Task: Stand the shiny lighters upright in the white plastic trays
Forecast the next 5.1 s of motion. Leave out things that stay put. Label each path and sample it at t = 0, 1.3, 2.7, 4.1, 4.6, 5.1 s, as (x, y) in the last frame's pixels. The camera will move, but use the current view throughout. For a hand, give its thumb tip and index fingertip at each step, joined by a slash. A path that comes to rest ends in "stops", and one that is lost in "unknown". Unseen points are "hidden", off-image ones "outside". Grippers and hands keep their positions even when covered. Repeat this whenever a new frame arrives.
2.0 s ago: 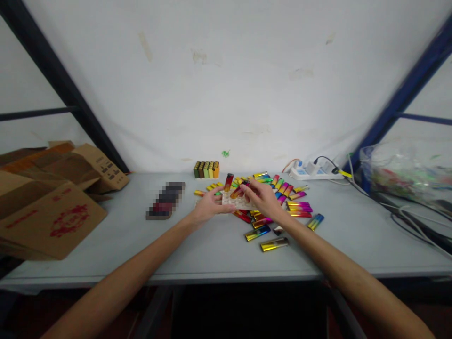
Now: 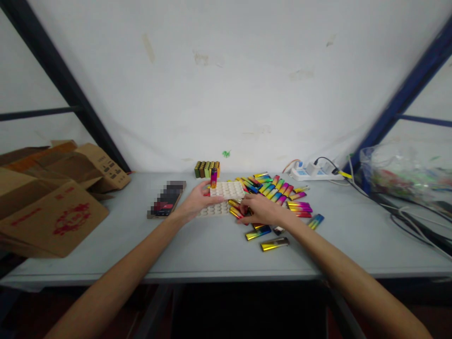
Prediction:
white plastic tray: (227, 191) (231, 200) (236, 205) (226, 192) (229, 194) (233, 199)
magenta and gold lighter: (214, 179) (218, 188) hidden hidden hidden hidden
red and gold lighter: (245, 211) (252, 186) (231, 191) (213, 184) (216, 186) (220, 190)
left hand: (226, 199)/(219, 183) (227, 211)/(220, 191) (238, 214)/(230, 186) (222, 201)/(211, 178) (224, 203)/(215, 180) (228, 210)/(221, 187)
right hand: (238, 222)/(243, 215) (249, 181)/(251, 190) (236, 194)/(245, 201) (245, 198)/(244, 192) (254, 191)/(250, 185) (257, 178)/(257, 171)

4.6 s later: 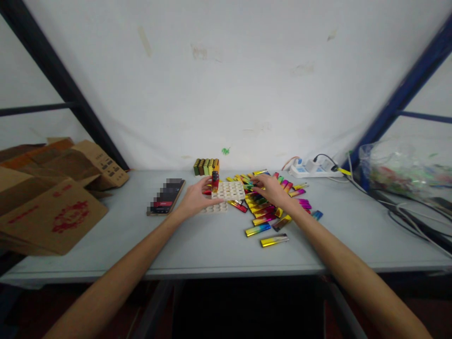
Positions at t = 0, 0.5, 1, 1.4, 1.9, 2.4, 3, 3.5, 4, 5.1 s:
white plastic tray: (229, 191) (233, 196) (233, 196) (234, 198) (235, 199) (235, 200) (233, 201) (235, 197) stops
red and gold lighter: (215, 184) (219, 188) (219, 188) (222, 188) (225, 190) (227, 189) hidden hidden hidden hidden
green and gold lighter: (253, 184) (253, 180) (251, 188) (249, 186) (248, 187) (238, 193) (230, 196) (225, 193) stops
blue and gold lighter: (258, 229) (258, 229) (258, 229) (258, 229) (258, 229) (258, 229) (258, 229) (258, 229) (256, 228) (248, 182)
left hand: (223, 200)/(214, 177) (228, 207)/(220, 184) (229, 208)/(221, 187) (230, 208)/(222, 185) (234, 209)/(224, 182) (235, 208)/(224, 177) (238, 210)/(228, 180) (235, 208)/(221, 177) stops
right hand: (253, 189)/(250, 183) (256, 175)/(256, 168) (250, 178)/(247, 180) (240, 184)/(251, 196) (241, 185)/(254, 196) (238, 188)/(247, 197) (230, 199)/(235, 202) (243, 203)/(248, 206) (248, 235)/(247, 230) (248, 185)/(244, 178)

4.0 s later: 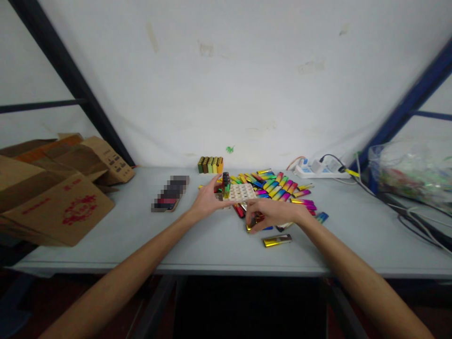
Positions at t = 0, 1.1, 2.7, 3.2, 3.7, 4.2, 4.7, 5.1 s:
blue and gold lighter: (259, 227) (252, 181) (260, 186) (255, 185) (241, 192) (236, 195) (233, 193) (225, 189)
right hand: (252, 234)/(251, 228) (252, 184)/(248, 176) (256, 178)/(260, 189) (254, 174)/(250, 184) (241, 188)/(245, 193) (233, 197)/(240, 199) (236, 197)/(241, 197) (257, 214)/(261, 210)

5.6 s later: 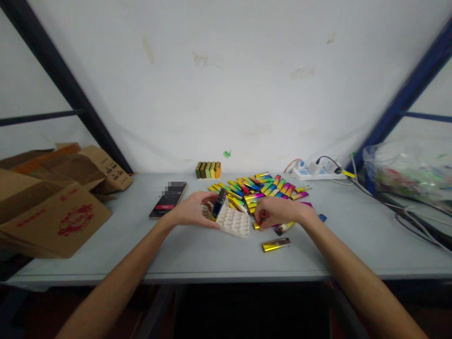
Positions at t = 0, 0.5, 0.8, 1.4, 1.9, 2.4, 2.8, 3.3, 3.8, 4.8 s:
white plastic tray: (232, 220) (238, 230) (245, 223) stops
blue and gold lighter: (218, 206) (220, 221) (228, 222) (230, 219) stops
purple and gold lighter: (263, 223) (266, 213) (271, 212) (271, 212) (271, 212) hidden hidden hidden hidden hidden
red and gold lighter: (236, 215) (236, 215) (236, 215) (236, 215) (236, 215) (243, 209) (244, 204) (240, 202) stops
left hand: (219, 228)/(222, 198) (225, 242)/(228, 203) (236, 239)/(235, 201) (238, 235)/(234, 208) (231, 237)/(230, 210) (232, 237)/(227, 213) (232, 233)/(229, 209) (233, 232)/(229, 211) (233, 232)/(234, 205) (233, 231)/(232, 206)
right hand: (263, 229)/(261, 226) (252, 200)/(255, 199) (253, 183)/(249, 185) (253, 184)/(251, 184) (251, 189)/(248, 191) (247, 210)/(253, 206) (245, 207)/(249, 204) (237, 202)/(241, 199) (230, 197)/(244, 203) (232, 196)/(245, 205)

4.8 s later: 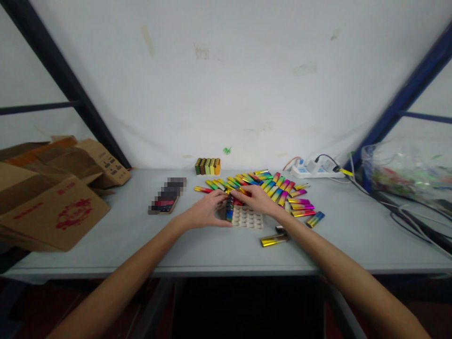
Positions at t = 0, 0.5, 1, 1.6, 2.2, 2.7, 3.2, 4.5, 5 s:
pink and gold lighter: hidden (251, 191) (253, 183) (251, 184) (252, 191) (252, 187) (242, 194) (238, 201) (238, 201)
left hand: (232, 227)/(231, 203) (233, 230)/(230, 207) (234, 230)/(229, 208) (233, 230)/(229, 208) (234, 230)/(230, 207) (234, 230)/(229, 207) (233, 230)/(229, 208) (262, 296)/(270, 294) (392, 287)/(388, 281)
right hand: (232, 192)/(244, 201) (240, 189)/(241, 192) (243, 185)/(243, 186) (243, 183)/(246, 191) (249, 181)/(256, 194) (251, 174)/(246, 190) (237, 194)/(240, 196) (237, 202)/(241, 203) (237, 204)/(242, 205)

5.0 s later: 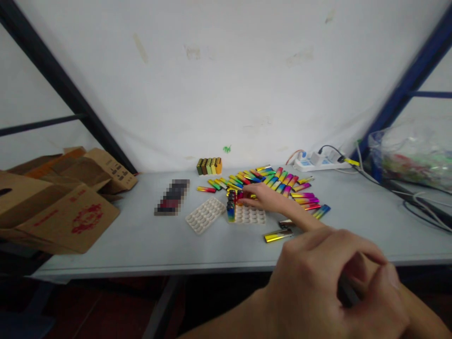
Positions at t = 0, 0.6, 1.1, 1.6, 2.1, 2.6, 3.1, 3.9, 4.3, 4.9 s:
crimson and gold lighter: hidden hidden hidden hidden (263, 178) (263, 175) (259, 177) (261, 182) (259, 177) (247, 193)
left hand: (397, 279)/(392, 273) (260, 159)/(258, 163) (236, 184)/(236, 181) (240, 203)/(241, 185) (241, 215)/(244, 187) (234, 228)/(240, 186) (240, 223)/(238, 197) stops
right hand: (239, 202)/(245, 202) (253, 197)/(251, 195) (272, 211)/(271, 207) unknown

